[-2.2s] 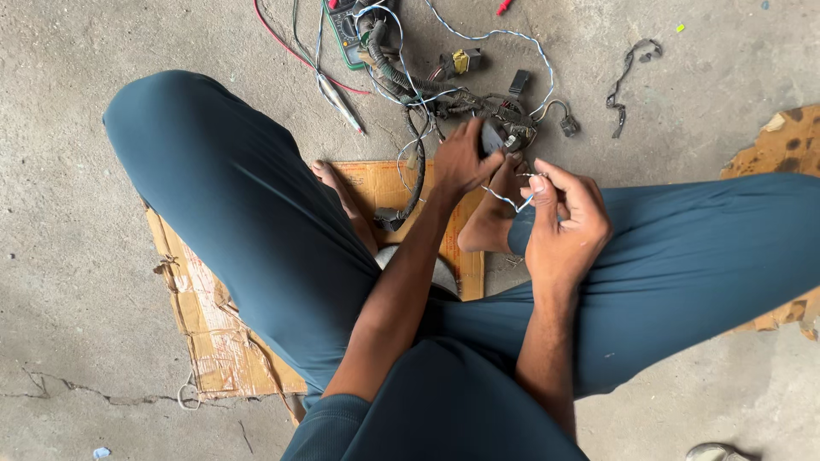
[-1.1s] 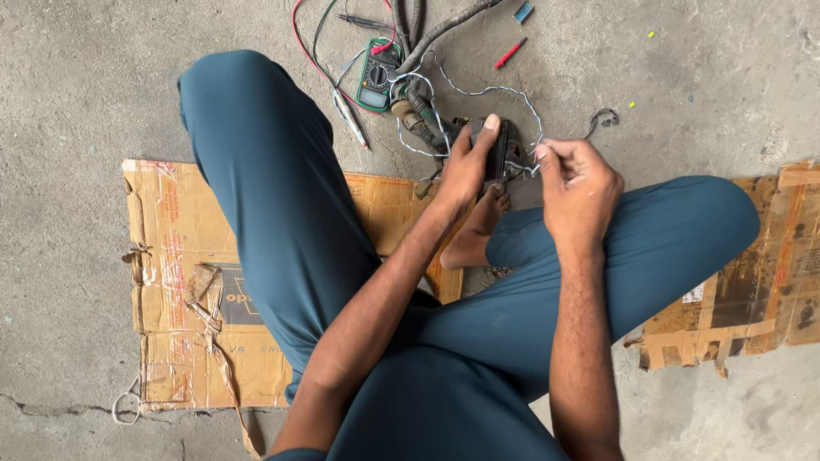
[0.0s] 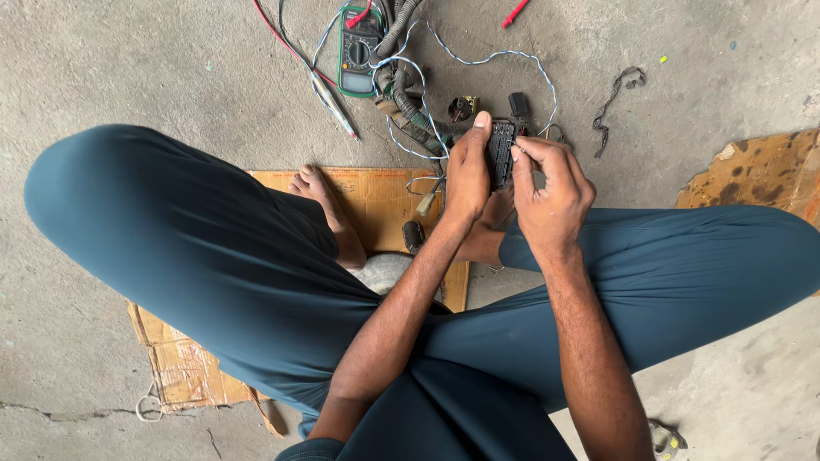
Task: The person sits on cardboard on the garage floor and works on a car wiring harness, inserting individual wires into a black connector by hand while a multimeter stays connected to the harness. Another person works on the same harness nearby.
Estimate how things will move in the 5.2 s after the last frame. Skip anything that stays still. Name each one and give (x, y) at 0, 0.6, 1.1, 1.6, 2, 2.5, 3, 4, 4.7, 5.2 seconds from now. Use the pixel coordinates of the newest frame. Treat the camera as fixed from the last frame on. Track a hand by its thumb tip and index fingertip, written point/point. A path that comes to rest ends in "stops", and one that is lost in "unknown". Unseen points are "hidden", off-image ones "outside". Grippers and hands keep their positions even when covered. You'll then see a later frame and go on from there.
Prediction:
black multi-pin harness connector: (501, 152) (492, 148) (497, 150) (503, 151) (510, 151) (516, 149) stops
left hand: (481, 119)/(499, 149) (469, 123)/(492, 144) (474, 124)/(491, 138) (486, 125)/(495, 143) (494, 125)/(502, 141) (500, 125)/(503, 139) stops
right hand: (519, 151)/(524, 141) (506, 152)/(512, 145) (513, 146)/(519, 141) (516, 143)/(521, 137) (522, 143)/(527, 140) (528, 144)/(535, 140) (531, 142)/(536, 134) stops

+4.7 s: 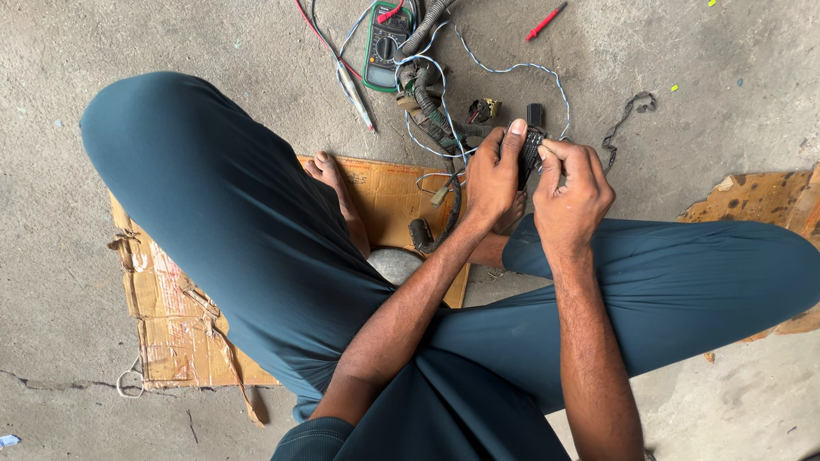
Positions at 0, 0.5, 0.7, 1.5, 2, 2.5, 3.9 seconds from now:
black multi-pin harness connector: (529, 154) (531, 157) (529, 154) (532, 153) (533, 153) (529, 148) (516, 136)
left hand: (517, 125)/(516, 152) (516, 129)/(518, 154) (510, 125)/(517, 143) (516, 125)/(518, 149) (519, 125)/(517, 148) (513, 122)/(515, 144) (494, 98)/(504, 139)

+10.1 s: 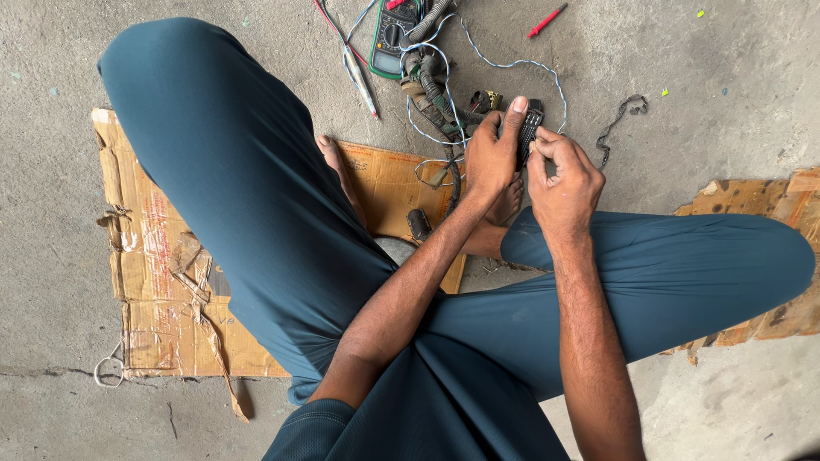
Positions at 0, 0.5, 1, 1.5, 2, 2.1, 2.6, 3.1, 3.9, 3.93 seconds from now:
black multi-pin harness connector: (529, 131) (529, 131) (530, 133) (508, 131) (503, 137) (504, 136) (507, 138) (509, 138) (517, 137) (517, 137)
blue-white twisted wire: hidden hidden hidden (516, 140) (499, 192) (499, 192) hidden hidden hidden hidden
left hand: (518, 105)/(510, 143) (520, 105)/(512, 141) (522, 108)/(510, 143) (500, 104)/(499, 135) (495, 102)/(496, 133) (495, 102)/(497, 134) (499, 104)/(500, 136) (502, 103)/(503, 138) (511, 107)/(503, 141) (510, 107)/(503, 141)
right hand: (534, 147)/(541, 146) (533, 148)/(539, 147) (535, 144)/(543, 144) (510, 144)/(522, 140) (507, 148)/(519, 143) (510, 148)/(522, 143) (521, 146)/(528, 136) (517, 144)/(529, 144) (522, 150)/(532, 147) (522, 150)/(532, 147)

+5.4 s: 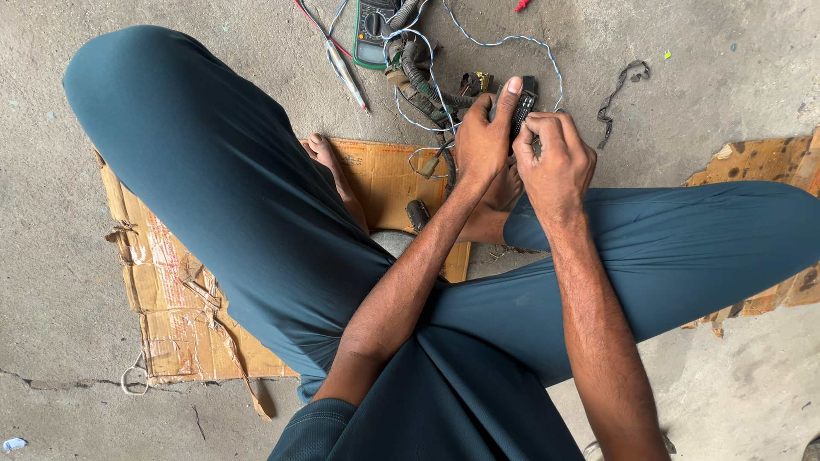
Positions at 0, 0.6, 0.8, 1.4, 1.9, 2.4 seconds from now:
black multi-pin harness connector: (521, 114) (518, 111) (517, 113) (516, 111) (500, 114) (435, 92)
left hand: (513, 86)/(504, 125) (507, 81)/(506, 120) (506, 81)/(507, 119) (504, 79)/(505, 119) (490, 79)/(493, 118) (427, 68)/(441, 104)
right hand: (524, 126)/(533, 125) (523, 128)/(533, 125) (523, 128)/(531, 126) (521, 128)/(530, 125) (508, 128)/(517, 122) (443, 113)/(451, 118)

